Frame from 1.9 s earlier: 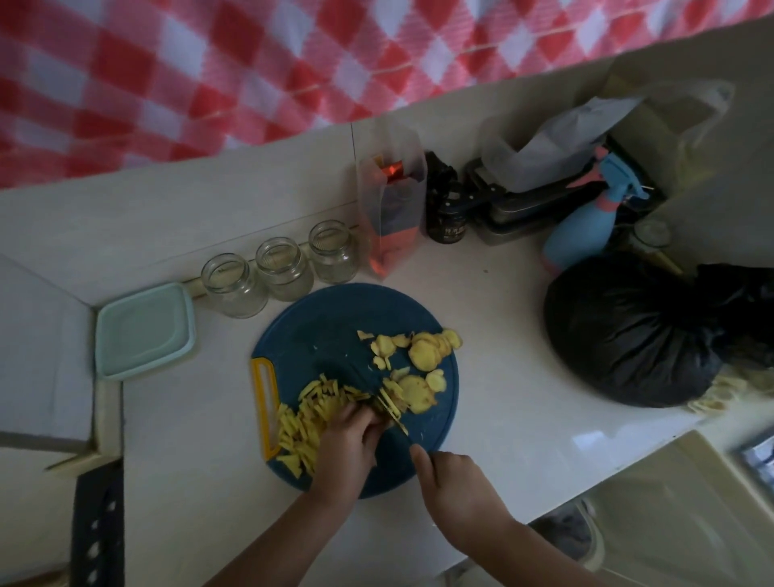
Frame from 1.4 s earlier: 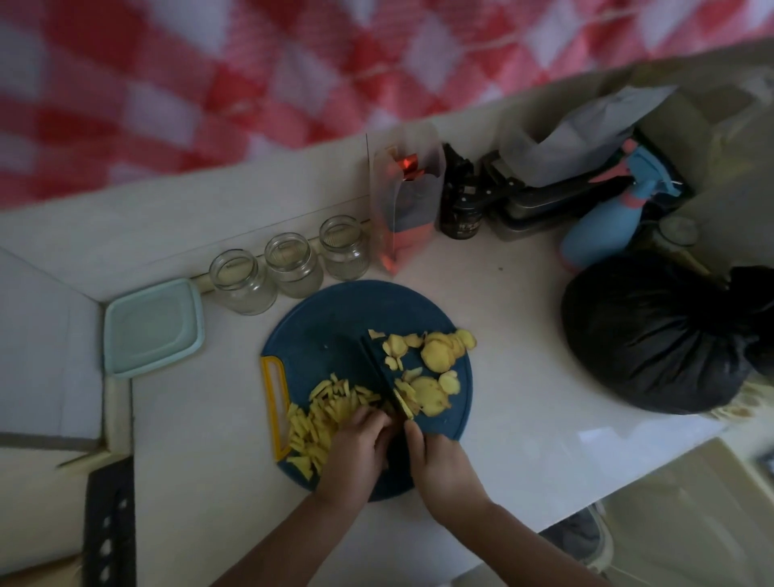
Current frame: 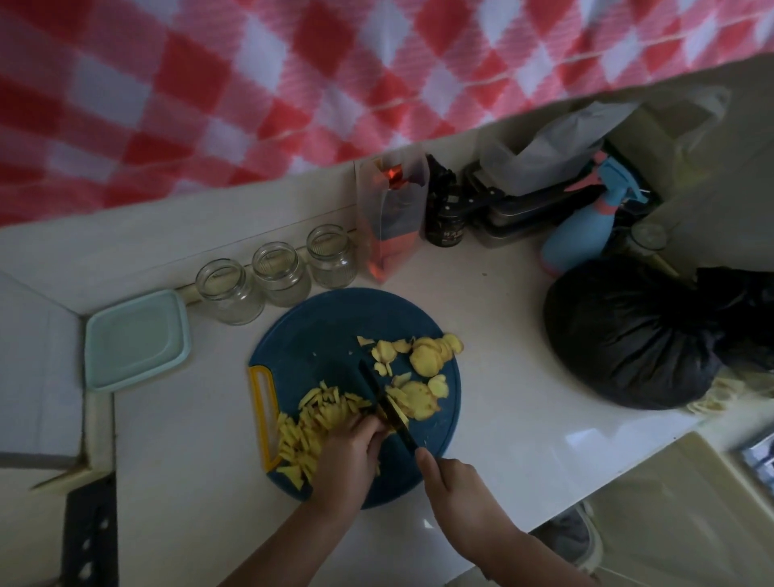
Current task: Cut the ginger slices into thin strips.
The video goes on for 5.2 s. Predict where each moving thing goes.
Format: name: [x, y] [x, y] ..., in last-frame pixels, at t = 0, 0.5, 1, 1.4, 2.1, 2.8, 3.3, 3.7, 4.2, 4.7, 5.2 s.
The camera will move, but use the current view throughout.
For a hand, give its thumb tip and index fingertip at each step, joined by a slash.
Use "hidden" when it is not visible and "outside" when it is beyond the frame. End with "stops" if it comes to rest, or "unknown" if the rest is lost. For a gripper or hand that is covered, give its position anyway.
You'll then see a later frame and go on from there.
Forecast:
black kitchen knife: [409, 441] [400, 420] [410, 444] [410, 446] [403, 444] [408, 445] [442, 408] [451, 409] [445, 410] [450, 406] [434, 388]
small batch of partly cut ginger: [385, 416] [382, 422] [382, 423] [382, 422] [382, 423] [383, 417] [395, 415] [378, 417] [363, 429] [364, 428] [359, 434]
left hand: [388, 443]/[387, 435] [383, 443]/[385, 435] [386, 444]/[385, 439] [386, 445]/[388, 438] [383, 449]/[384, 442] [387, 421]/[384, 420] [400, 428]/[404, 386] [387, 431]/[379, 403] [384, 440]/[383, 420] [404, 434]/[393, 412] [402, 459]/[405, 431]
right hand: [415, 444]/[436, 496] [402, 422]/[409, 474] [415, 438]/[432, 489] [414, 441]/[426, 489] [405, 441]/[417, 493] [415, 444]/[425, 496] [446, 397]/[453, 445] [456, 402]/[461, 446] [449, 400]/[456, 446] [454, 397]/[464, 443] [439, 385]/[459, 425]

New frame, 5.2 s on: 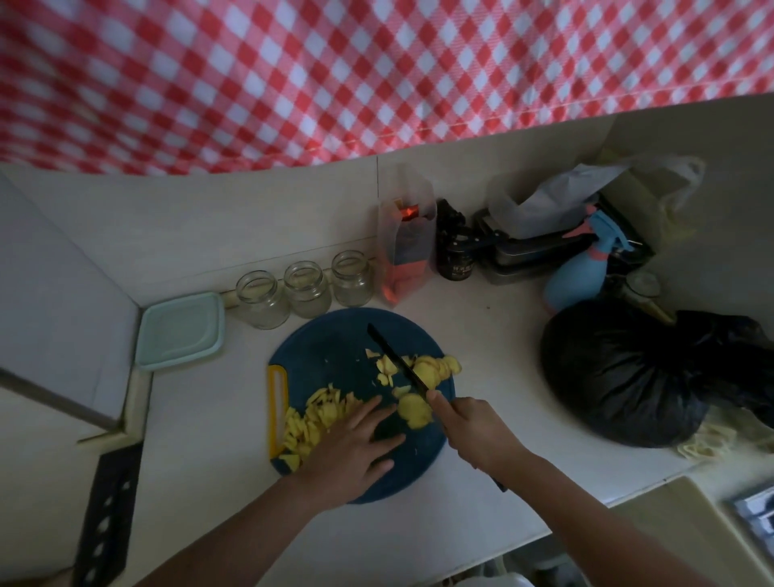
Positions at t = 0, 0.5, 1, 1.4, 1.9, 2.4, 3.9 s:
black kitchen knife: [426, 392] [424, 402] [424, 408] [476, 365] [497, 374] [490, 377] [447, 464]
thick stack of ginger slices: [429, 370] [429, 370] [429, 370] [429, 370] [428, 374] [426, 376] [399, 445]
left hand: [392, 460]/[399, 437] [368, 420]/[364, 361] [361, 445]/[345, 400] [361, 382]/[366, 377] [427, 382]/[440, 353] [424, 377]/[435, 357] [401, 460]/[398, 429]
right hand: [429, 389]/[445, 430] [406, 412]/[434, 410] [416, 425]/[442, 407] [482, 375]/[506, 408] [501, 377]/[512, 423] [495, 380]/[504, 425] [454, 470]/[483, 516]

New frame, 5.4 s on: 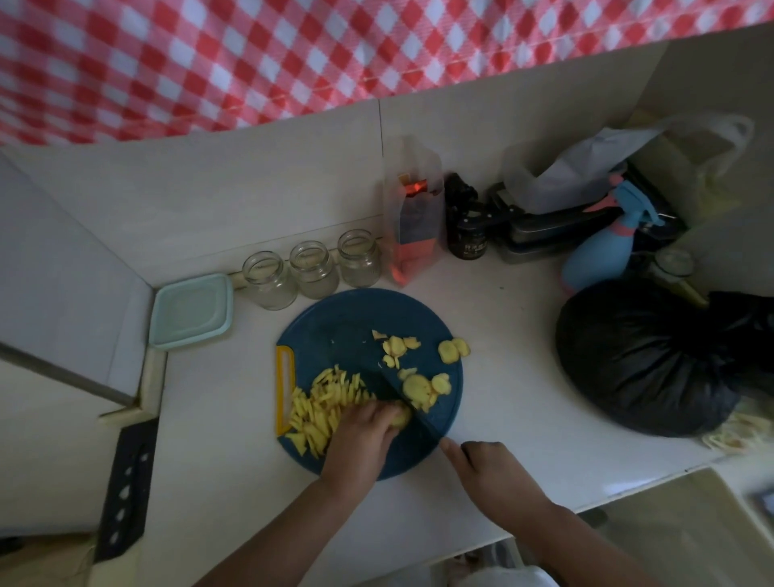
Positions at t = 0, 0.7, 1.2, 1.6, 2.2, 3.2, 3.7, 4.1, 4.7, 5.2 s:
black kitchen knife: [433, 432] [434, 439] [426, 421] [432, 438] [434, 439] [426, 433] [428, 445] [416, 429] [419, 425] [425, 437]
left hand: [392, 443]/[398, 421] [390, 438]/[393, 427] [393, 429]/[401, 417] [392, 439]/[393, 425] [393, 428]/[396, 424] [393, 434]/[393, 427] [391, 430]/[391, 428] [392, 428]/[394, 425] [392, 428]/[401, 419] [394, 436]/[396, 425]
right hand: [441, 434]/[465, 479] [438, 442]/[466, 482] [432, 424]/[457, 464] [437, 442]/[470, 479] [440, 441]/[466, 484] [432, 435]/[461, 480] [432, 445]/[457, 490] [422, 429]/[445, 474] [424, 423]/[441, 469] [428, 439]/[452, 488]

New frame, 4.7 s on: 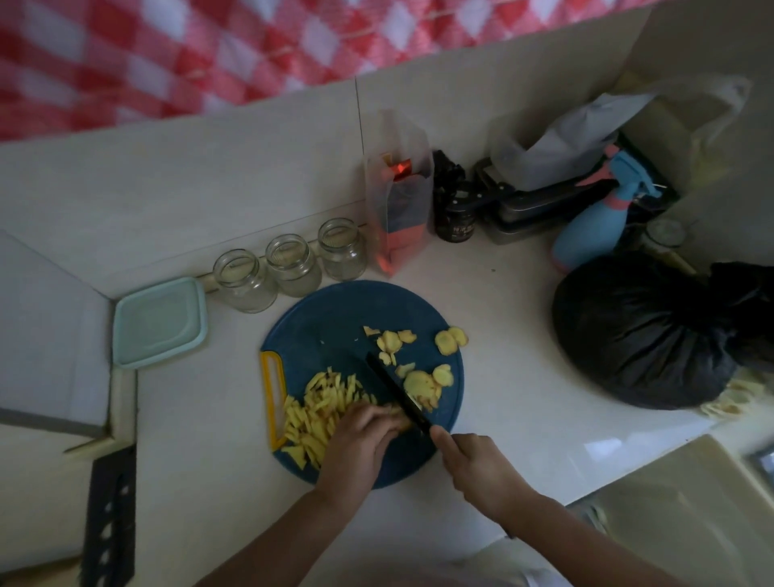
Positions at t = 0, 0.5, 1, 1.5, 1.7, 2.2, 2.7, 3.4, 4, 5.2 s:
black kitchen knife: [426, 426] [434, 439] [435, 439] [420, 425] [423, 424] [396, 413] [426, 433] [415, 430] [422, 430] [413, 439]
left hand: [396, 431]/[405, 420] [398, 437]/[399, 426] [399, 434]/[396, 430] [396, 427]/[396, 428] [397, 435]/[398, 425] [398, 427]/[390, 429] [395, 432]/[390, 431] [397, 429]/[392, 431] [393, 426]/[393, 427] [387, 422]/[386, 427]
right hand: [431, 424]/[453, 470] [438, 441]/[467, 490] [439, 442]/[465, 488] [421, 429]/[441, 470] [427, 426]/[448, 470] [399, 413]/[418, 449] [430, 425]/[458, 472] [419, 429]/[441, 472] [425, 417]/[443, 463] [415, 440]/[429, 490]

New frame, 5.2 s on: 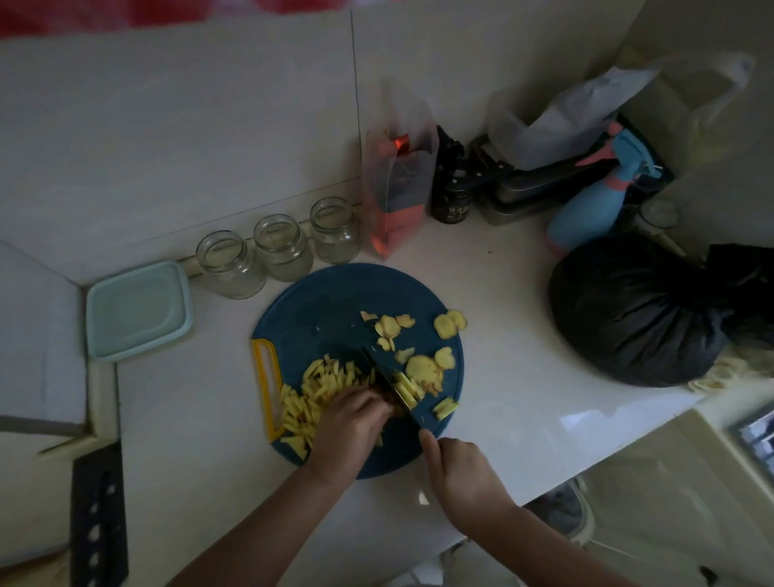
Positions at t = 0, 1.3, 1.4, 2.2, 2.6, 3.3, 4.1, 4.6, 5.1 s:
black kitchen knife: [417, 425] [435, 430] [436, 432] [446, 436] [439, 440] [417, 423] [488, 370] [481, 373] [476, 368]
thick stack of ginger slices: [399, 395] [402, 401] [402, 402] [400, 401] [401, 400] [405, 394] [422, 394] [375, 393] [365, 394]
left hand: [390, 409]/[388, 413] [393, 413]/[390, 410] [391, 417]/[390, 411] [389, 419]/[391, 414] [393, 412]/[393, 414] [391, 405]/[387, 414] [454, 406]/[444, 410] [396, 400]/[385, 401] [424, 415]/[432, 379]
right hand: [420, 426]/[435, 475] [440, 416]/[459, 462] [441, 418]/[459, 463] [447, 418]/[470, 463] [440, 424]/[467, 470] [420, 421]/[440, 470] [491, 357]/[500, 405] [484, 360]/[494, 407] [481, 356]/[491, 402]

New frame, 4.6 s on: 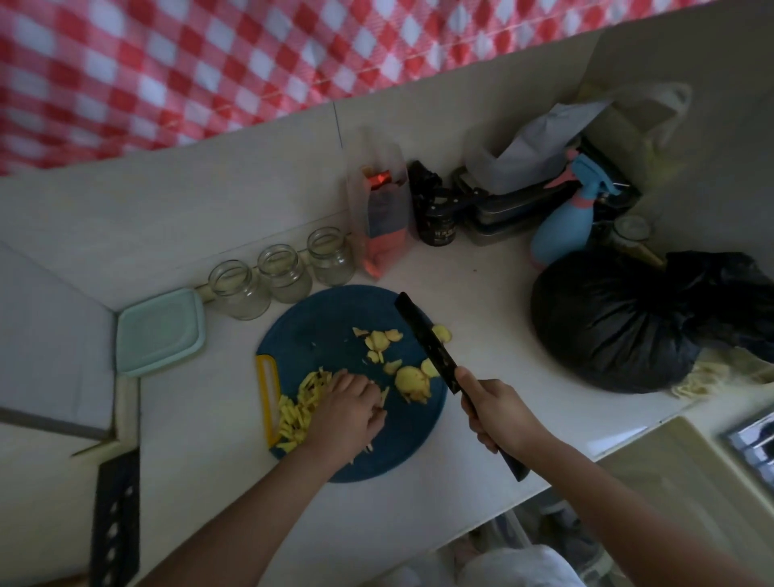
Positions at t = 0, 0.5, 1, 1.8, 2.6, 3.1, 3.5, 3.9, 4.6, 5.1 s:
black kitchen knife: [452, 378] [448, 373] [441, 374] [428, 362] [478, 315] [488, 326] [480, 344] [484, 351] [465, 362] [449, 356]
few round ginger slices: [440, 334] [440, 334] [440, 334] [440, 334] [435, 335] [426, 341] [407, 355] [435, 364] [421, 337] [417, 334]
single small ginger slice: [429, 368] [429, 368] [429, 368] [429, 368] [429, 368] [429, 368] [429, 368] [437, 368] [420, 341] [417, 338]
left hand: [382, 407]/[372, 409] [409, 422]/[417, 389] [399, 416]/[399, 400] [379, 385]/[378, 351] [422, 339]/[443, 313] [426, 345]/[436, 334] [413, 349]/[417, 344] [442, 366]/[446, 353] [424, 342]/[425, 329] [403, 344]/[396, 331]
right hand: [454, 365]/[466, 409] [451, 361]/[463, 405] [445, 363]/[456, 406] [413, 368]/[443, 383] [482, 317]/[503, 357] [493, 326]/[501, 367] [482, 340]/[489, 384] [485, 347]/[490, 391] [467, 357]/[470, 401] [450, 354]/[457, 396]

